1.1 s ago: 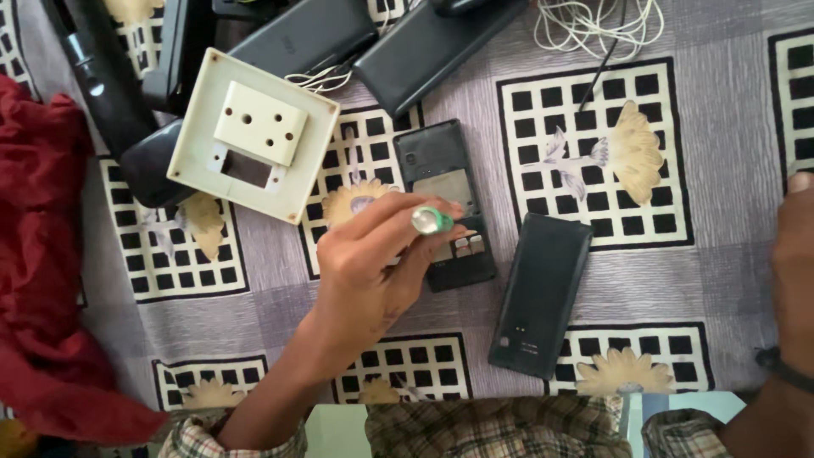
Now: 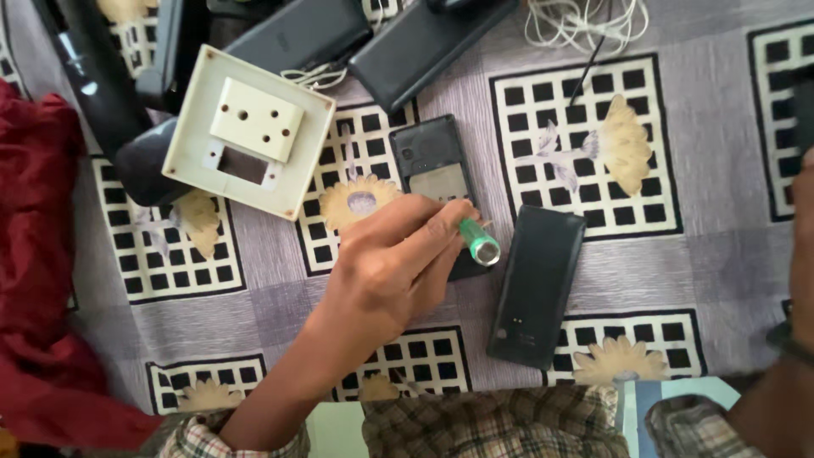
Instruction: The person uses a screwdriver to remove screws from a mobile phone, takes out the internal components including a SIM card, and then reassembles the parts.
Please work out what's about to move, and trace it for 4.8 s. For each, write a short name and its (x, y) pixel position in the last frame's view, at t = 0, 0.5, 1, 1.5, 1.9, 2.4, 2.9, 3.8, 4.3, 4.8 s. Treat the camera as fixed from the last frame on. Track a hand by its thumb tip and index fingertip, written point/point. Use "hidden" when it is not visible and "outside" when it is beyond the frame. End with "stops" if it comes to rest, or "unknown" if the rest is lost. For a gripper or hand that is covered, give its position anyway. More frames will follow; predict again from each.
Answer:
green screwdriver: (473, 237) (498, 242) (504, 243) (509, 258) (514, 257) (509, 257) (508, 295) (535, 308) (572, 276) (580, 283)
black mobile phone with open back: (439, 191) (439, 191) (439, 191) (439, 191) (439, 191) (439, 191) (439, 191) (439, 191) (439, 191) (478, 230)
black plastic battery charger: (804, 114) (771, 385) (740, 420) (631, 323) (623, 318) (617, 314) (743, 320) (754, 179) stops
left hand: (461, 232)/(468, 201) (466, 236)/(473, 215) (456, 246)/(474, 223) (457, 252)/(475, 225) (455, 250)/(475, 220) (460, 248)/(475, 219) (465, 258)/(479, 234) (485, 303)/(500, 279) (469, 303)/(458, 120) (453, 281)/(473, 125)
right hand: (750, 205)/(760, 191) (733, 367)/(680, 276) (553, 336)/(612, 262) (571, 334)/(686, 293) (597, 341)/(650, 286) (590, 344)/(655, 297) (654, 301)/(670, 314) (539, 336)/(541, 286) (558, 271)/(567, 244) (564, 280)/(579, 253)

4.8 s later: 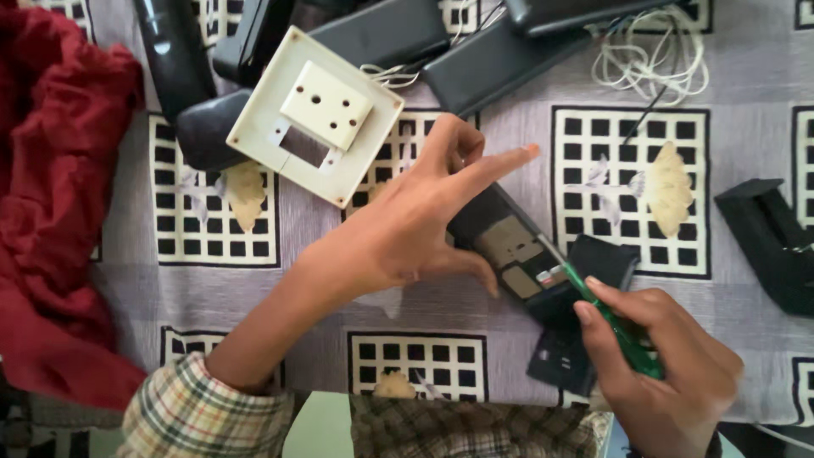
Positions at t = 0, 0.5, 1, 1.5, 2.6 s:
green screwdriver: (603, 309) (559, 298) (500, 299) (502, 300) (476, 277)
black mobile phone with open back: (511, 248) (483, 250) (427, 257) (421, 263) (430, 252)
left hand: (485, 292)/(528, 151) (480, 193)/(489, 178) (387, 168)/(409, 194) (413, 209)/(424, 235) (372, 175)/(398, 189)
right hand: (587, 304)/(605, 281) (553, 304)/(570, 288) (510, 315)/(515, 298) (525, 342)/(514, 302) (478, 295)/(483, 276)

